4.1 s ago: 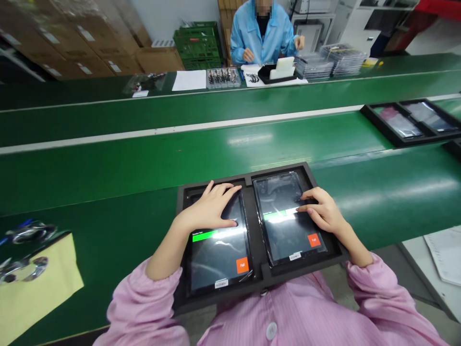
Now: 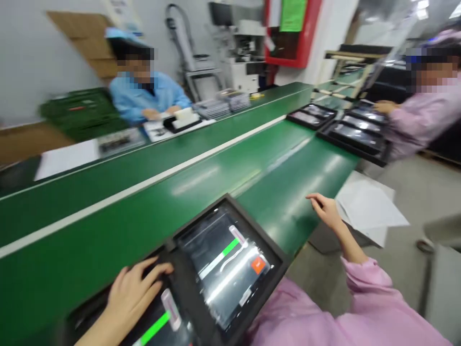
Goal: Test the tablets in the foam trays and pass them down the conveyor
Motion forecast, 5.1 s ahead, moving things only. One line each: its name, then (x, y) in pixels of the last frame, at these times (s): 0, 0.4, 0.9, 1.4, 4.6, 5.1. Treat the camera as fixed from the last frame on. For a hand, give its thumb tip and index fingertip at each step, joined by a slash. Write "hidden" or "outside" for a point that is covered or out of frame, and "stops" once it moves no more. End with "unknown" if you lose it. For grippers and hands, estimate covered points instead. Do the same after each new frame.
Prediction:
left hand: (160, 279)/(169, 271) (148, 292)/(163, 276) outside outside (49, 289)/(56, 282) outside
right hand: (310, 200)/(304, 200) (217, 288)/(216, 288) (228, 299)/(219, 305) (228, 316)/(225, 306) unknown

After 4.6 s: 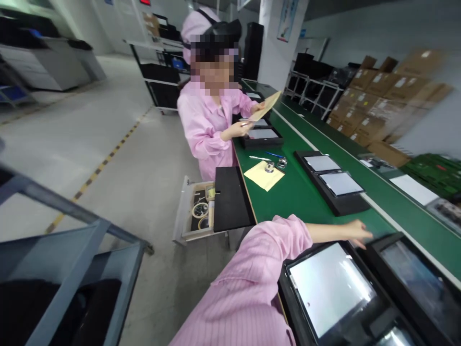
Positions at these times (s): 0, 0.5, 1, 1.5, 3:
flat black foam tray with two tablets: (330, 179) (330, 179) (356, 187) (403, 201) (403, 201)
left hand: (385, 233)/(379, 229) (323, 197)/(323, 199) (317, 193)/(315, 192) (329, 208)/(329, 211) (279, 187)/(278, 181)

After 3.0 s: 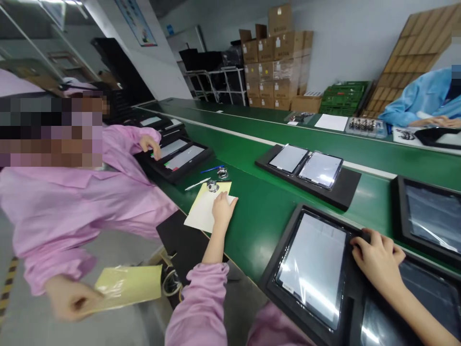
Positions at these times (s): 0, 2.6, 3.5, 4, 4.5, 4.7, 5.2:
flat black foam tray with two tablets: (307, 169) (307, 169) (307, 169) (394, 194) (393, 193) (390, 192) (383, 249)
off-white paper sheet: (210, 212) (207, 220) (228, 214) stops
left hand: (233, 199)/(228, 194) (232, 198)/(231, 200) (300, 265)/(297, 253) (302, 230)/(297, 205) (305, 173)/(302, 175) (307, 170)/(305, 172) (269, 206)/(272, 206)

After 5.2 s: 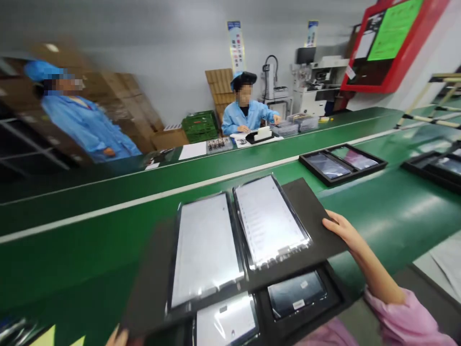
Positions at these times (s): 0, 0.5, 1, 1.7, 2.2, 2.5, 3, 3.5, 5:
flat black foam tray with two tablets: (238, 245) (259, 286) (259, 279) stops
right hand: (322, 220)/(310, 217) (321, 242)/(316, 229) (291, 272)/(274, 264) (292, 267)/(280, 268) (300, 248)/(285, 245) (291, 262)/(276, 250) (300, 260)/(283, 240) (280, 218)/(269, 220) (267, 209)/(276, 216)

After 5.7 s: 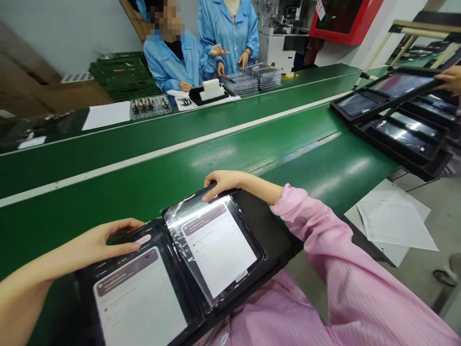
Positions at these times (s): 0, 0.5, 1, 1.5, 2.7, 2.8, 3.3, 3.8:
right hand: (203, 208)/(208, 196) (235, 204)/(232, 196) (240, 210)/(240, 204) (242, 209)/(240, 199) (238, 222)/(234, 227) (243, 218)/(238, 223) (218, 280)/(211, 270) (238, 195)/(235, 195)

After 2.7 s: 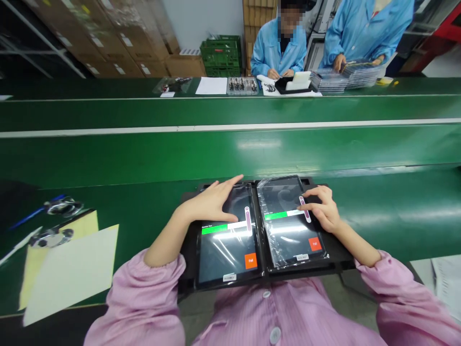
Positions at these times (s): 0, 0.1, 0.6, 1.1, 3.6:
flat black foam tray with two tablets: (260, 230) (260, 230) (260, 230) (260, 230) (262, 151)
left hand: (237, 218)/(239, 178) (228, 211)/(227, 176) (206, 213)/(205, 182) (257, 206)/(252, 192) (201, 159)/(196, 157)
right hand: (314, 209)/(298, 212) (321, 208)/(304, 210) (283, 246)/(273, 236) (304, 185)/(298, 184) (315, 147)/(314, 148)

